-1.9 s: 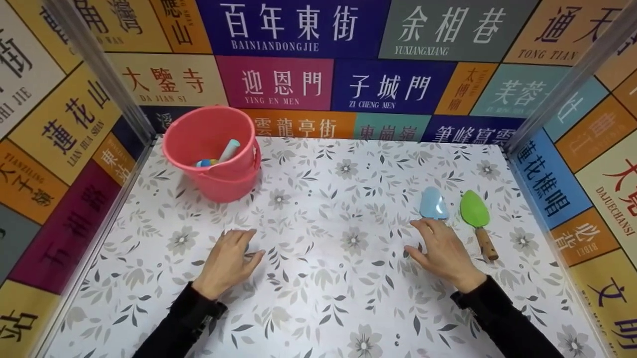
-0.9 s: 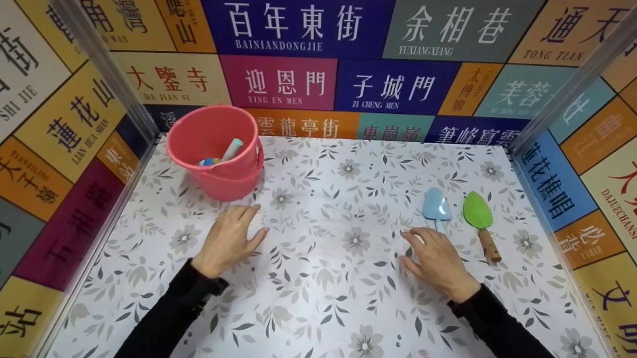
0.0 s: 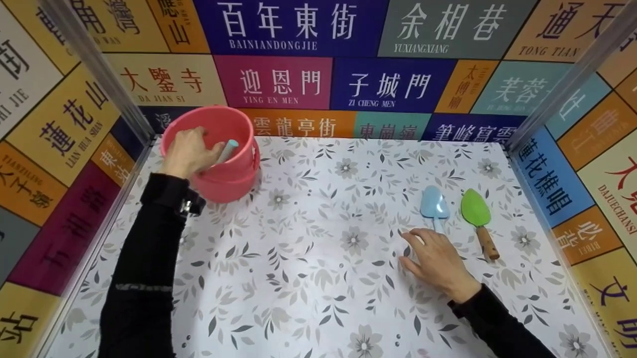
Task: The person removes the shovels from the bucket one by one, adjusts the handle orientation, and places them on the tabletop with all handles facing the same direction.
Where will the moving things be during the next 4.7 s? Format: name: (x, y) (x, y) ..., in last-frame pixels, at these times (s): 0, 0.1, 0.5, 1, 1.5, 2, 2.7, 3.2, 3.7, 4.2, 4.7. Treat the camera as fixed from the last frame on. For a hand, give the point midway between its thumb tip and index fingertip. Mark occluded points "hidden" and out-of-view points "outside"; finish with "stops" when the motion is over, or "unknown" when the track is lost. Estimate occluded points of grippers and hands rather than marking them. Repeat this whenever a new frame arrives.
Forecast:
left hand: (223, 136) (225, 142) (226, 150) (220, 153) (221, 151) (215, 148) (215, 148) (208, 144) (202, 143) (199, 146) (195, 135)

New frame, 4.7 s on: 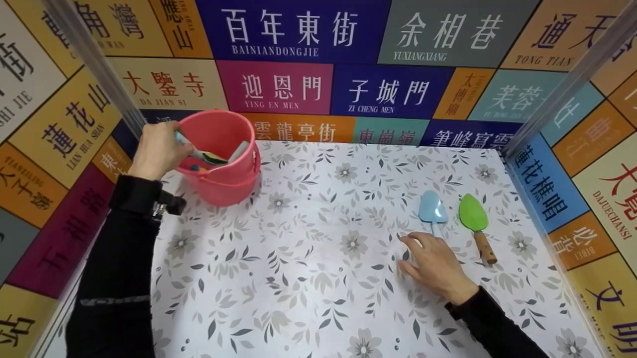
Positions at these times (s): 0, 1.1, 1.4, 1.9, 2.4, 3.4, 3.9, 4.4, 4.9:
light blue shovel: (194, 150) (199, 150) (200, 148) (203, 151) (217, 164) (279, 205) (313, 206) (334, 215) (350, 222)
left hand: (197, 138) (196, 132) (198, 131) (195, 139) (205, 164) (272, 219) (308, 224) (333, 231) (351, 240)
right hand: (406, 245) (409, 244) (409, 245) (410, 245) (409, 245) (403, 238) (380, 225) (360, 222) (354, 220)

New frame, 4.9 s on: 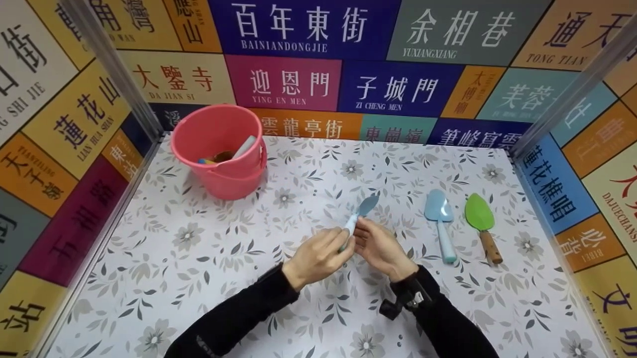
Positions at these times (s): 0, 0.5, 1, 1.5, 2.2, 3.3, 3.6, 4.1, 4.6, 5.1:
light blue shovel: (355, 218) (358, 225) (359, 225) (378, 224) (419, 221) (428, 206) (415, 206) (405, 214) (401, 216) (401, 217)
left hand: (356, 235) (362, 244) (367, 248) (348, 244) (279, 223) (259, 225) (264, 227) stops
right hand: (360, 216) (359, 217) (362, 217) (378, 221) (417, 220) (429, 204) (419, 205) (408, 218) stops

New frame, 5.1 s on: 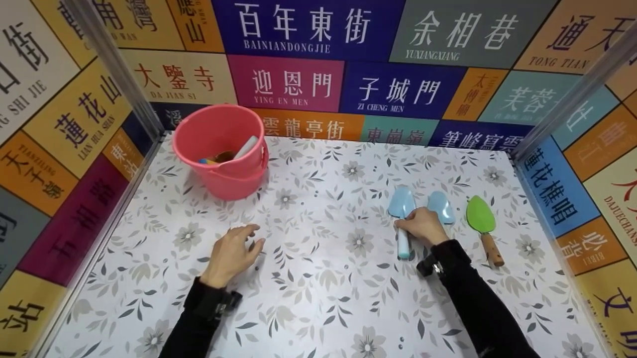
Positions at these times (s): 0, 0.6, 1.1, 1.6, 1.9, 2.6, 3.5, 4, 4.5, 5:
left hand: (268, 229) (271, 230) (283, 229) (288, 225) (287, 222) (251, 150) (232, 147) (233, 151) (234, 158) (232, 157)
right hand: (407, 221) (410, 217) (409, 226) (411, 242) (410, 247) (399, 254) (358, 257) (349, 255) (348, 255) (353, 252)

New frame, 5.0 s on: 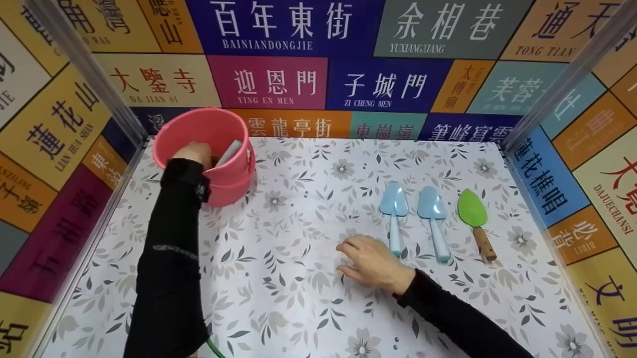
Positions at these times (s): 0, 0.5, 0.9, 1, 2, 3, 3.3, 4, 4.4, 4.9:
green shovel with yellow handle: hidden hidden (191, 169) (186, 167) (183, 166) (229, 175) (271, 189) (322, 208) (331, 214) (335, 212)
left hand: (216, 162) (219, 155) (194, 160) (187, 158) (179, 168) (223, 182) (266, 197) (313, 215) (323, 220) (328, 218)
right hand: (344, 253) (349, 252) (354, 249) (357, 249) (371, 247) (375, 230) (367, 220) (361, 195) (364, 195) (368, 192)

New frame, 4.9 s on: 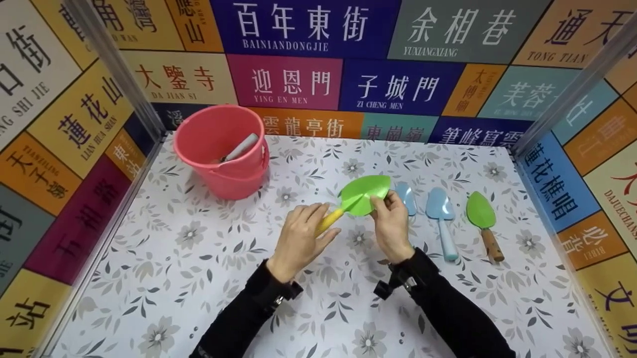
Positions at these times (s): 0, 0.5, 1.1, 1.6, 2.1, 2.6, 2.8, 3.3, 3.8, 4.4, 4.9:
green shovel with yellow handle: (346, 207) (359, 228) (351, 243) (351, 243) (348, 230) (349, 232) (349, 232) (349, 231) (358, 222) (371, 207) (369, 207)
left hand: (339, 212) (338, 200) (351, 212) (351, 214) (338, 206) (336, 209) (337, 209) (337, 208) (333, 218) (311, 248) (299, 256)
right hand: (379, 189) (377, 199) (362, 212) (362, 214) (373, 212) (361, 237) (360, 240) (361, 239) (368, 231) (380, 217) (376, 215)

